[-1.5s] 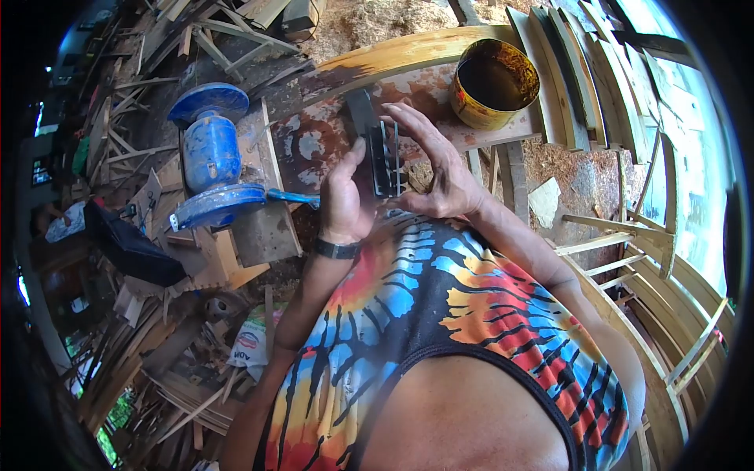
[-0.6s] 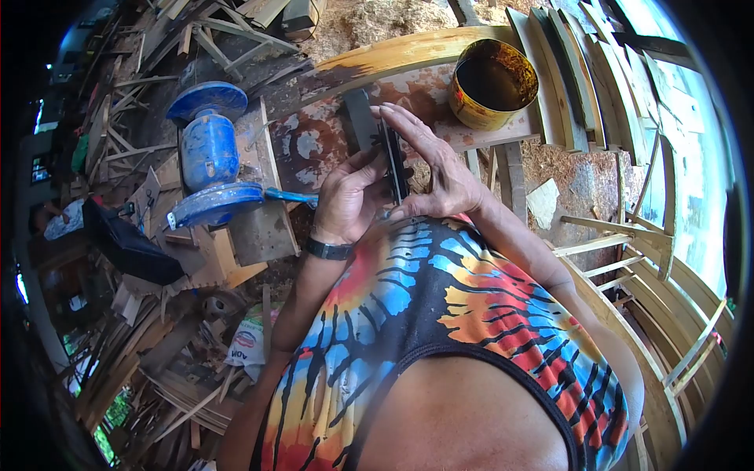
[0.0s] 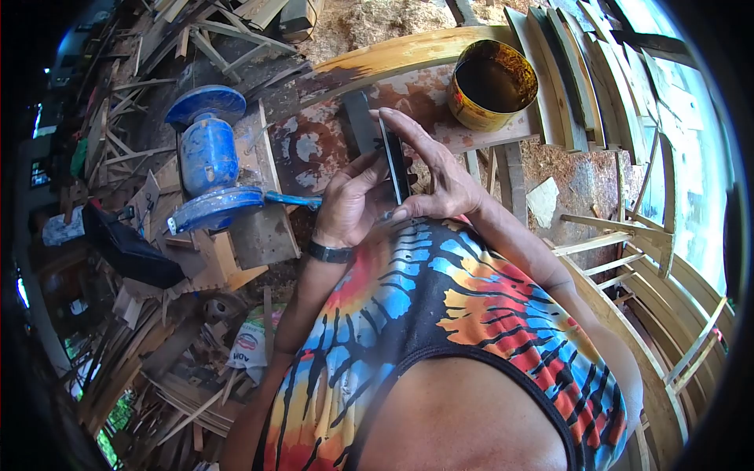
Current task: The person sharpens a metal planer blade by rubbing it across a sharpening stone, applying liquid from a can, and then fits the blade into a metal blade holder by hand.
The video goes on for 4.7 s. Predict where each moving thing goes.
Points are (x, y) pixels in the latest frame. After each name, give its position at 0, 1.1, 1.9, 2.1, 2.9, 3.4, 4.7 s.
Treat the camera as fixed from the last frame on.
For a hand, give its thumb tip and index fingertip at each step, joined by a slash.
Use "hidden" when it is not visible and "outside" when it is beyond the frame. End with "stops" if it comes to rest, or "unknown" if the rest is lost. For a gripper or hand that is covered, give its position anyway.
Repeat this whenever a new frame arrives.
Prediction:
metal blade holder with planer blade: (394, 160) (397, 152) (404, 160) (405, 161) (400, 156) (392, 157) (366, 149)
left hand: (376, 161)/(392, 148) (379, 152)/(393, 141) (387, 160)/(397, 149) (392, 163)/(401, 151) (387, 162)/(397, 150) (372, 156)/(387, 144) (369, 152)/(354, 138)
right hand: (399, 220)/(387, 114) (403, 210)/(396, 101) (419, 186)/(403, 95) (425, 175)/(401, 99) (405, 197)/(398, 99) (399, 203)/(390, 104) (402, 146)/(409, 157)

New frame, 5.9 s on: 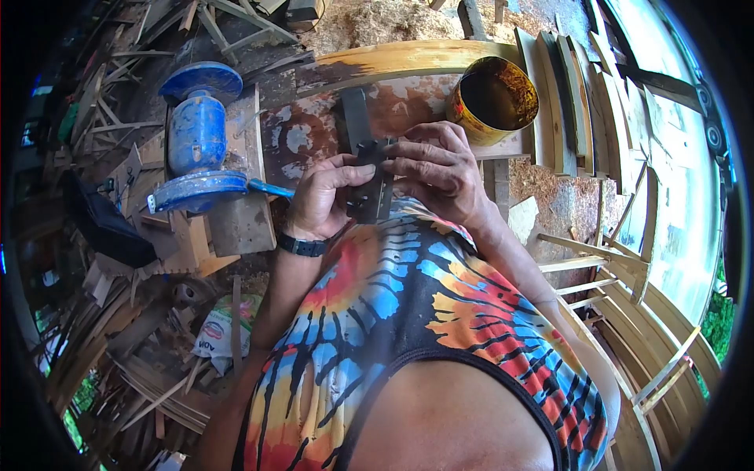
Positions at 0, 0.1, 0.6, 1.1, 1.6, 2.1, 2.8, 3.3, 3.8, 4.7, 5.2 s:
metal blade holder with planer blade: (372, 181) (374, 182) (377, 185) (376, 188) (378, 190) (374, 181) (373, 172) (372, 172) (372, 170) (389, 170) (384, 167)
right hand: (397, 188)/(391, 164) (399, 188)/(394, 163) (404, 175)/(398, 155) (407, 168)/(405, 151) (413, 163)/(407, 143) (407, 182)/(390, 169) (405, 191)/(389, 176) (401, 202)/(386, 188) (402, 198)/(398, 137) (383, 240)/(410, 97) (385, 231)/(409, 102)

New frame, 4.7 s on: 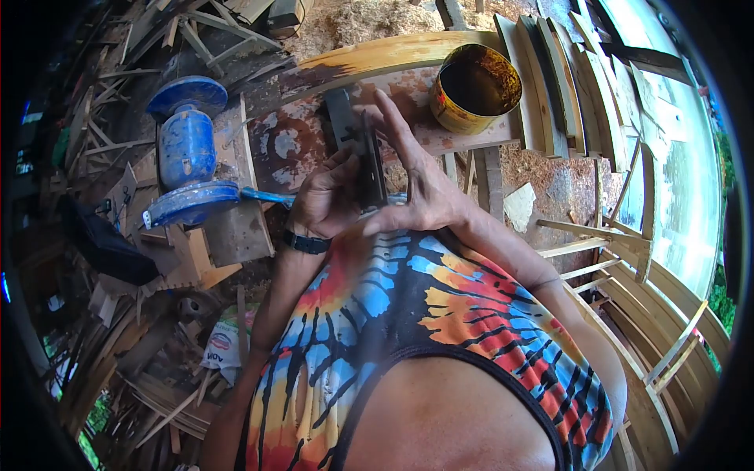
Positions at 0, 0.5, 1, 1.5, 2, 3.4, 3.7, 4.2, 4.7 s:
metal blade holder with planer blade: (371, 165) (366, 162) (382, 187) (385, 147) (379, 153) (350, 176) (342, 186) (336, 178) (336, 180)
left hand: (346, 159)/(361, 135) (343, 163)/(374, 140) (355, 165)/(382, 173) (359, 143)/(370, 145) (350, 138)/(366, 148) (330, 138)/(358, 152) (328, 141)/(358, 144) (324, 141)/(350, 139) (336, 137)/(362, 142)
right hand: (370, 235)/(385, 91) (372, 226)/(385, 95) (406, 190)/(376, 159) (381, 158)/(375, 148) (380, 152)/(374, 153) (377, 166)/(371, 146) (372, 174)/(379, 167) (376, 177)/(376, 150) (369, 191)/(374, 177)

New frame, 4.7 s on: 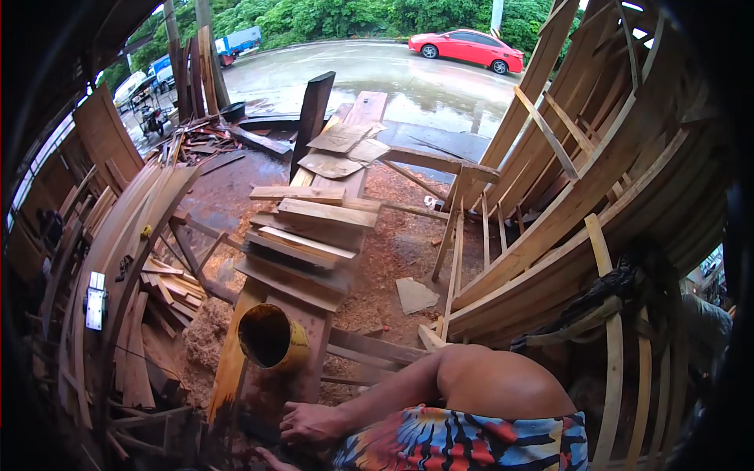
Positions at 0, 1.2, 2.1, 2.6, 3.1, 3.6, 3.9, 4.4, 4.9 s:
metal blade holder with planer blade: (289, 456) (284, 455) (283, 393) (265, 415) (260, 458) (263, 467) (262, 456) (263, 450) (254, 447)
left hand: (259, 442)/(274, 427) (255, 451)/(276, 449) (249, 374)/(264, 373) (224, 412)/(248, 403) (221, 450)/(245, 446) (225, 459)/(250, 458) (222, 448)/(248, 448) (221, 444)/(246, 440) (222, 450)/(237, 438)
right hand: (297, 447)/(291, 439) (302, 447)/(283, 441) (278, 373)/(281, 367) (282, 404)/(283, 393) (296, 449)/(275, 442) (289, 460)/(280, 454) (287, 453)/(273, 445) (282, 446)/(283, 439) (269, 446)/(277, 440)

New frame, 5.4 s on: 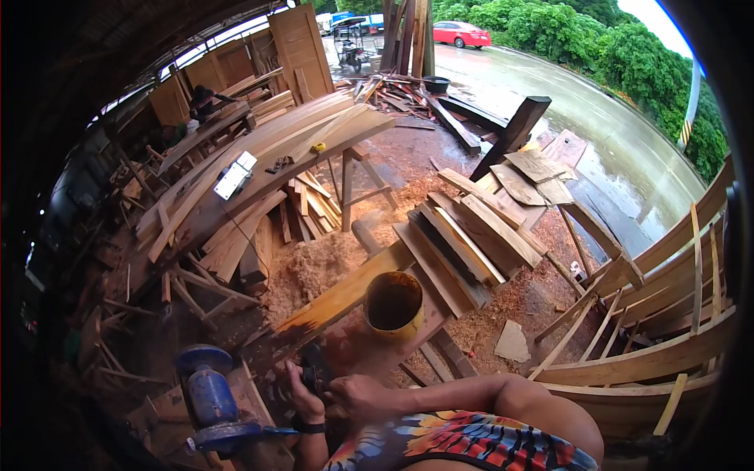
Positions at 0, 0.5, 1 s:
right hand: (329, 397)/(337, 395) (333, 396)/(333, 390) (345, 404)/(332, 392)

